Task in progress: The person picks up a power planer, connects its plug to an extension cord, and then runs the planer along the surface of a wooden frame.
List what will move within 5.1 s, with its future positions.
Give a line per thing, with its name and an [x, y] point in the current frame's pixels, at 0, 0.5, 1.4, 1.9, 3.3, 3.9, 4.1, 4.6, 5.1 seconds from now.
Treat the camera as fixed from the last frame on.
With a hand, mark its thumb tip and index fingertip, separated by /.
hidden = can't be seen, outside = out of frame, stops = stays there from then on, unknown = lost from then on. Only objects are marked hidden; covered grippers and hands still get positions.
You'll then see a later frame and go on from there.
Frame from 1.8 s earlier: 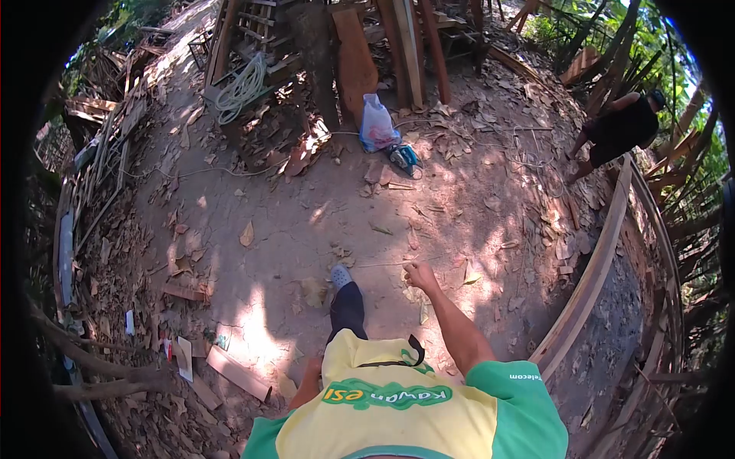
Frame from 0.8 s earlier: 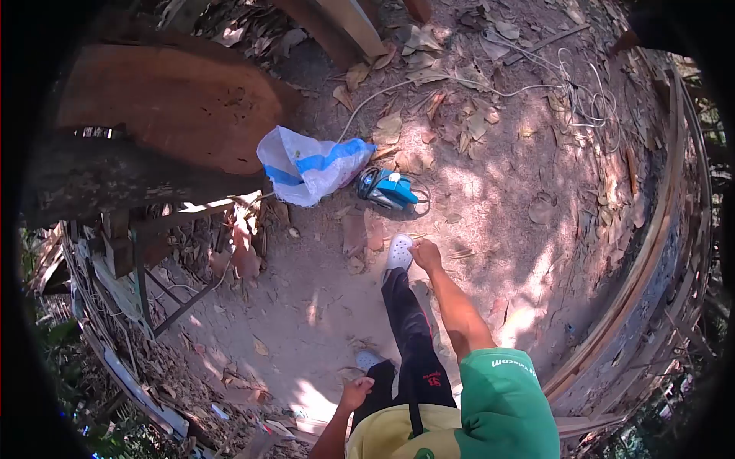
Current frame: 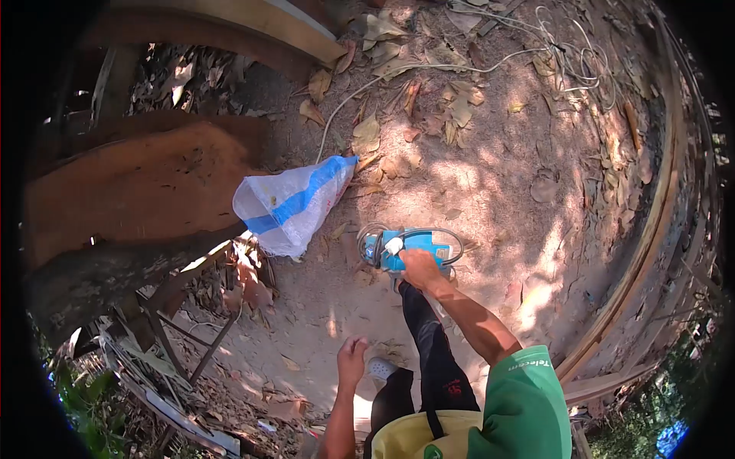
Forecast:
blue electric planer: [404, 250] [455, 419] outside outside outside outside outside stops
white plug on black cord: [394, 246] outside outside outside [680, 382] hidden hidden hidden hidden
left hand: [364, 340]/[365, 338] [415, 447]/[449, 439] outside outside [672, 381]/[672, 375] [584, 442]/[583, 438] [571, 457]/outside [576, 458]/[566, 457] [585, 450]/[581, 446]
right hand: [403, 271]/[404, 258] outside outside outside outside outside outside outside outside

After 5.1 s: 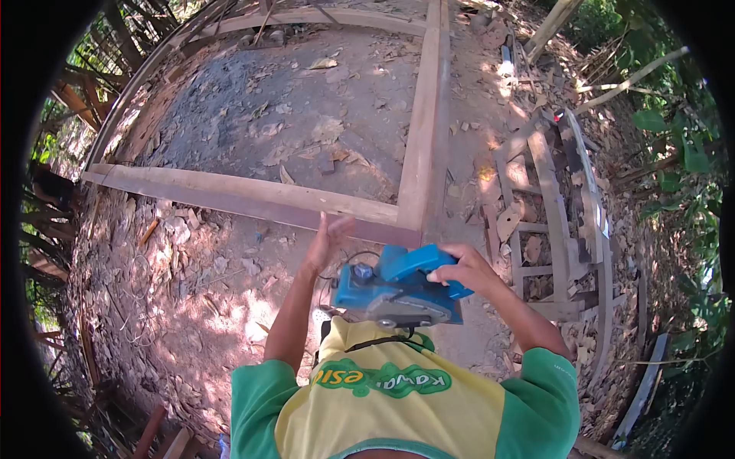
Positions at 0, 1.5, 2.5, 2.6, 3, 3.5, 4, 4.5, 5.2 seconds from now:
blue electric planer: [397, 289] [439, 218] stops
white plug on black cord: hidden hidden hidden hidden hidden outside [117, 264] [111, 210] [164, 213]
left hand: [333, 220]/[346, 221] [249, 375]/[242, 380] [259, 383]/[264, 378] [257, 383]/[264, 381] [255, 436]/[263, 439] outside [120, 278]/[126, 273] [113, 230]/[118, 228] [145, 258]/[150, 261]
right hand: [433, 273]/[427, 260] [436, 212]/[438, 211] [283, 394]/[274, 384] [294, 405]/[290, 396] [332, 349]/[334, 343] [354, 243]/[361, 238] [131, 255]/[138, 259] [107, 219]/[111, 218] [162, 219]/[166, 215]

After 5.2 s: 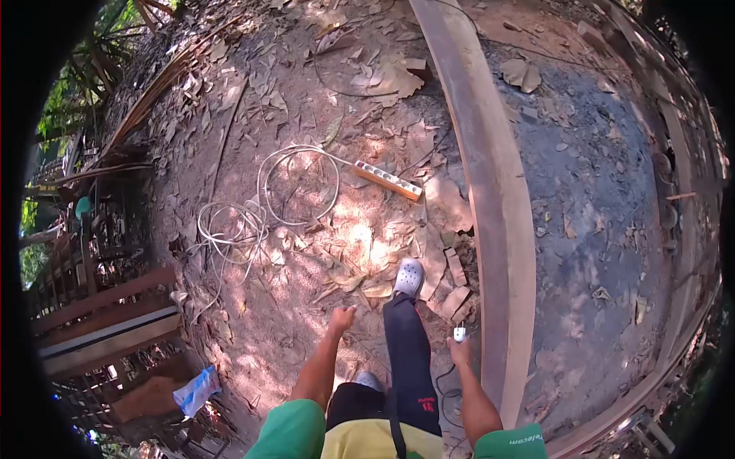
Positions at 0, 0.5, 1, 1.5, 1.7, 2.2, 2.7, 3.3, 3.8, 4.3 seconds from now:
white and orange power strip: [387, 180] [387, 180] [364, 203] [263, 344] [259, 422] outside outside outside outside outside
white plug on black cord: [459, 334] [460, 322] [453, 316] [458, 393] [449, 436] outside outside outside outside outside
left hand: [355, 299]/[355, 308] [386, 181]/[388, 190] [361, 198]/[365, 200] [258, 342]/[274, 343] [253, 419]/[268, 419] outside outside outside outside outside
right hand: [448, 339]/[456, 339] [451, 325]/[456, 327] [444, 317]/[449, 320] [446, 394]/[461, 391] [441, 437]/[456, 431] outside outside outside outside outside

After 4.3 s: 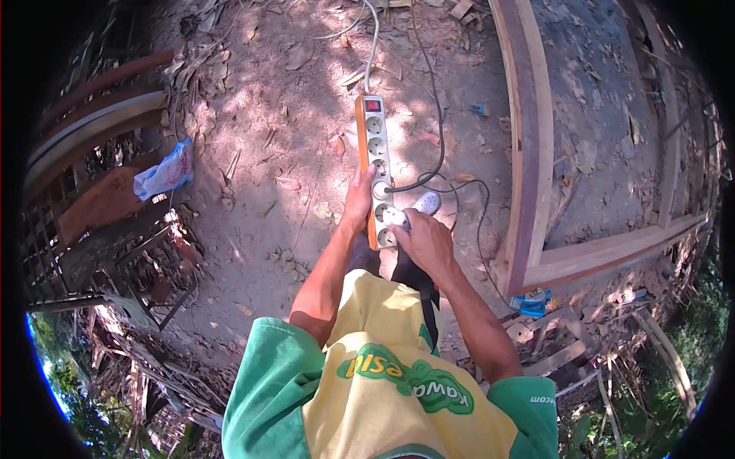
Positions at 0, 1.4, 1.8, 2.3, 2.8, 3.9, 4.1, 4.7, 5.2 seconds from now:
white and orange power strip: [376, 171] [373, 181] [368, 177] [361, 175] [326, 144] [428, 155] stops
white plug on black cord: [394, 217] [368, 188] [365, 187] [362, 187] [313, 143] hidden hidden hidden hidden
left hand: [369, 167]/[377, 164] [346, 181]/[364, 182] [345, 179]/[363, 184] [345, 180]/[354, 181] [307, 140]/[318, 140] [317, 211]/[315, 220] [410, 167]/[405, 165] [346, 248]/[343, 239] [444, 238]/[437, 230]
right hand: [394, 229]/[407, 219] [367, 198]/[383, 192] [362, 196]/[379, 192] [358, 194]/[375, 193] [457, 249]/[465, 243] [417, 247]/[420, 246] [441, 253]/[438, 255] [457, 270]/[459, 270] unknown

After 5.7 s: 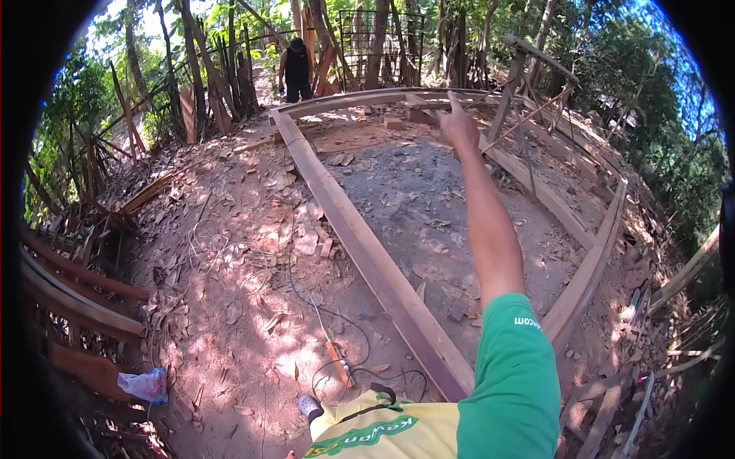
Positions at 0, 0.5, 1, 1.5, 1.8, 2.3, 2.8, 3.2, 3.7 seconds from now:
left hand: [291, 440]/[296, 446] [292, 394]/[295, 394] [321, 408]/[318, 407] [329, 375]/[326, 382] [343, 381]/[341, 386] [331, 390]/[330, 396] [328, 383]/[326, 387] stops
right hand: [444, 126]/[446, 104] [540, 126]/[545, 110] [434, 318]/[435, 317] [419, 376]/[420, 378] [402, 385]/[407, 392] [447, 375]/[448, 381] [601, 338]/[599, 338] [618, 321]/[620, 325] [591, 322]/[587, 325]

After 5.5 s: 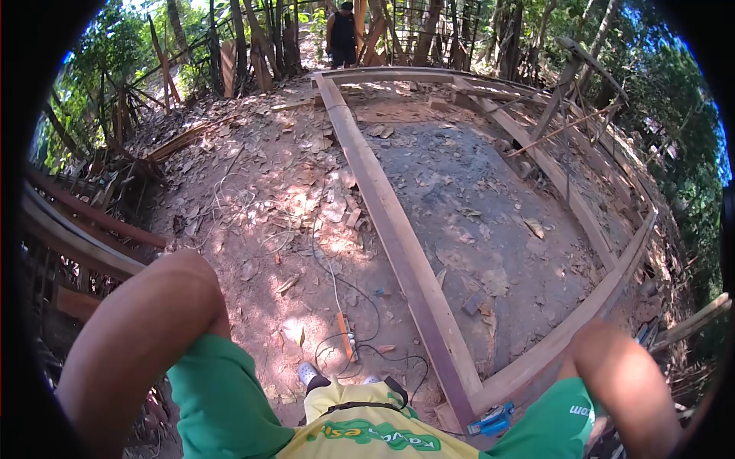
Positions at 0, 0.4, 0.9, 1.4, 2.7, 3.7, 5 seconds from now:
blue electric planer: [493, 421] [493, 421] [493, 421] [493, 421] [496, 420] outside [496, 421]

